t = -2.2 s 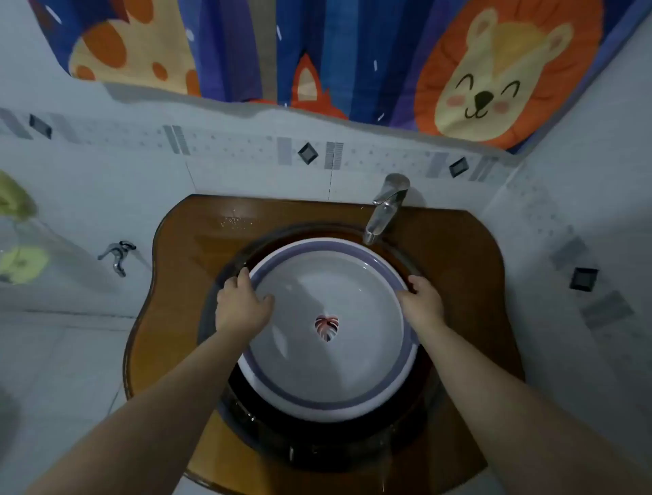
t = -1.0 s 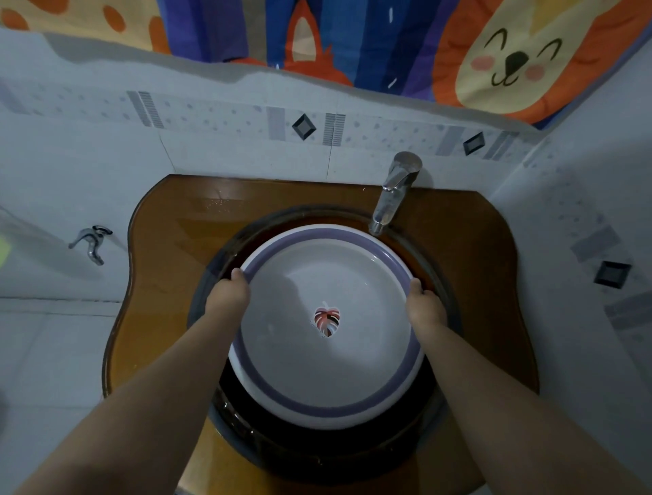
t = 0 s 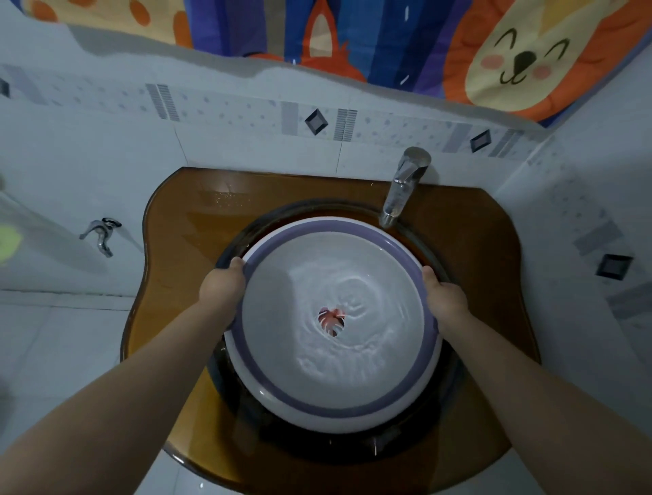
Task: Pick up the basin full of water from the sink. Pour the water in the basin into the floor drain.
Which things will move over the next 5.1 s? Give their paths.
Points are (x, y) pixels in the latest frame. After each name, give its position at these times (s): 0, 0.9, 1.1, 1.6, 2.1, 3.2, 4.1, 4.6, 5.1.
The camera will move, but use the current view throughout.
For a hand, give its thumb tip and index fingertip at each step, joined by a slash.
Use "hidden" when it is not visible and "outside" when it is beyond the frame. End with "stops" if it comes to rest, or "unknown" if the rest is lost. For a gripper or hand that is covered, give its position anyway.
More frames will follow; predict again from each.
white plastic basin with purple rim: (332, 322) (311, 345) (292, 353) (162, 425) outside (14, 446) (118, 398) (127, 393) (133, 387)
left hand: (238, 260)/(241, 288) (186, 268)/(201, 289) (149, 281)/(167, 305) outside outside outside (46, 419)/(62, 422) (63, 412)/(79, 414) (73, 409)/(83, 413)
right hand: (423, 266)/(424, 293) (425, 256)/(432, 281) (407, 247)/(402, 277) (256, 238)/(266, 275) (71, 302)/(105, 328) (80, 339)/(101, 352) (149, 338)/(161, 350) (157, 336)/(168, 349) (163, 332)/(175, 343)

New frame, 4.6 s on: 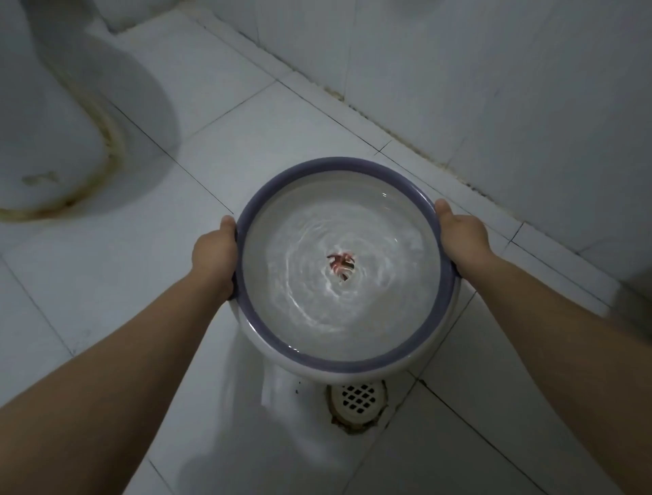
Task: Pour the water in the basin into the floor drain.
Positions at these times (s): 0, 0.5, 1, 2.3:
white plastic basin with purple rim: (343, 268) (357, 266) (357, 269) (357, 273)
left hand: (227, 219)/(244, 244) (242, 225)/(253, 245) (247, 228)/(258, 244) (234, 239)/(250, 255)
right hand: (439, 198)/(437, 238) (455, 198)/(446, 237) (460, 203)/(450, 239) (462, 202)/(454, 240)

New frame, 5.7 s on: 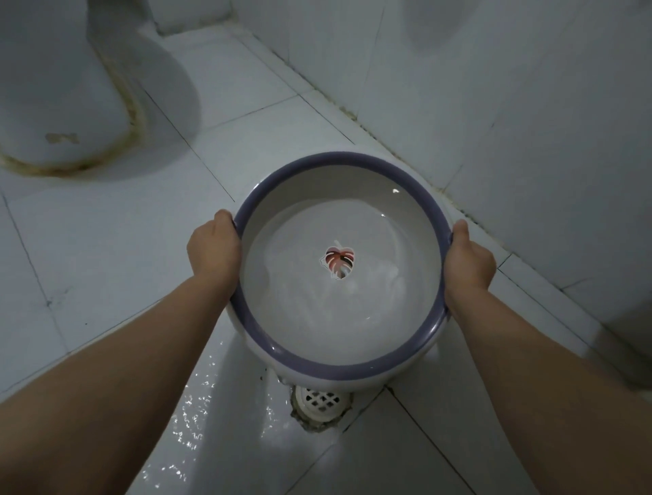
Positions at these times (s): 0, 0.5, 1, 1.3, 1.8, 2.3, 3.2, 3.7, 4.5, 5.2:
right hand: (464, 219)/(442, 251) (462, 221)/(445, 252) (462, 222)/(446, 253) (464, 222)/(446, 255) (467, 226)/(447, 256) (472, 228)/(448, 260) (474, 230)/(449, 259) (474, 233)/(449, 263) (477, 238)/(451, 266) (479, 244)/(459, 273)

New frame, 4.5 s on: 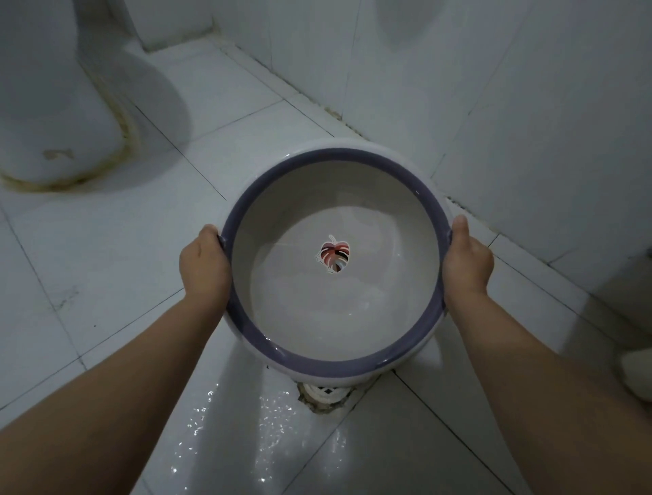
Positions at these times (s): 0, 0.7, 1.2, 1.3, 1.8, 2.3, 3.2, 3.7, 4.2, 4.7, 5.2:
white plastic basin with purple rim: (336, 262) (337, 264) (340, 266) (339, 266) (340, 261) (339, 252) (335, 246) (333, 250) (332, 251) (335, 254) (334, 257)
right hand: (461, 216)/(439, 245) (463, 221)/(446, 249) (468, 226)/(450, 256) (468, 225)/(448, 255) (471, 224)/(449, 251) (468, 220)/(449, 247) (463, 216)/(446, 244) (465, 223)/(448, 249) (463, 223)/(438, 246) (467, 232)/(444, 252) (469, 239)/(446, 257)

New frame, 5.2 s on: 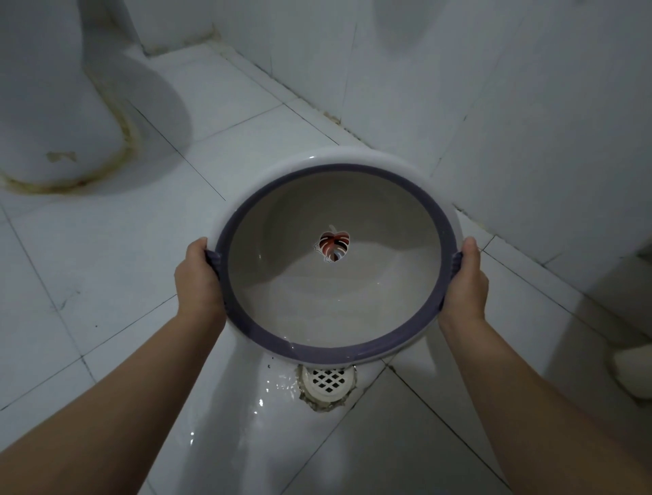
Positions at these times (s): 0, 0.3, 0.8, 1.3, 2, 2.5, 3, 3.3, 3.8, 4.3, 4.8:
white plastic basin with purple rim: (335, 257) (333, 260) (336, 268) (338, 271) (338, 270) (341, 272) (341, 268) (342, 265) (340, 263) (312, 236) (303, 212)
left hand: (203, 240)/(220, 257) (201, 247)/(222, 268) (203, 263)/(207, 283) (204, 271)/(203, 288) (197, 275)/(213, 291) (192, 279)/(207, 286) (187, 279)/(202, 294) (187, 276)/(200, 292) (187, 274)/(204, 286) (164, 233)/(175, 234) (182, 150)/(190, 172)
right hand: (466, 239)/(444, 257) (466, 241)/(443, 260) (474, 251)/(456, 274) (471, 271)/(466, 284) (473, 277)/(470, 293) (479, 285)/(472, 300) (483, 282)/(479, 295) (488, 279)/(482, 291) (482, 277)/(476, 294) (472, 207)/(433, 226) (404, 156)/(401, 172)

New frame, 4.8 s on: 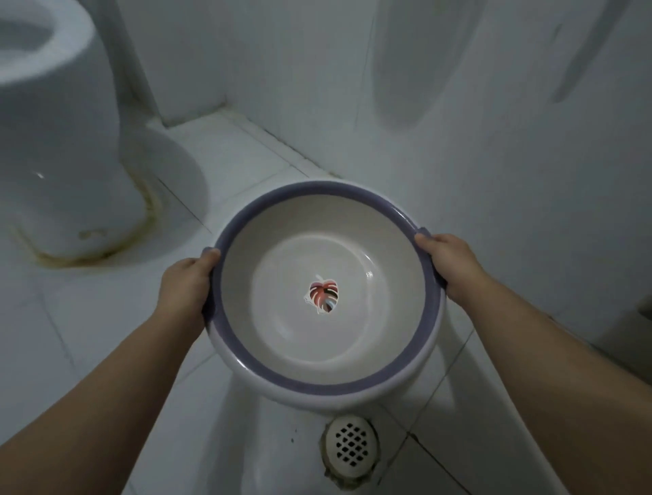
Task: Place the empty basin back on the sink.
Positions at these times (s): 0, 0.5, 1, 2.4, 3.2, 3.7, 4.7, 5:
white plastic basin with purple rim: (324, 292) (317, 237) (297, 122) hidden hidden hidden hidden hidden
left hand: (216, 244)/(222, 263) (198, 173)/(201, 192) (115, 8)/(122, 30) unknown
right hand: (413, 236)/(411, 247) (416, 181)/(415, 203) (429, 68)/(437, 94) unknown

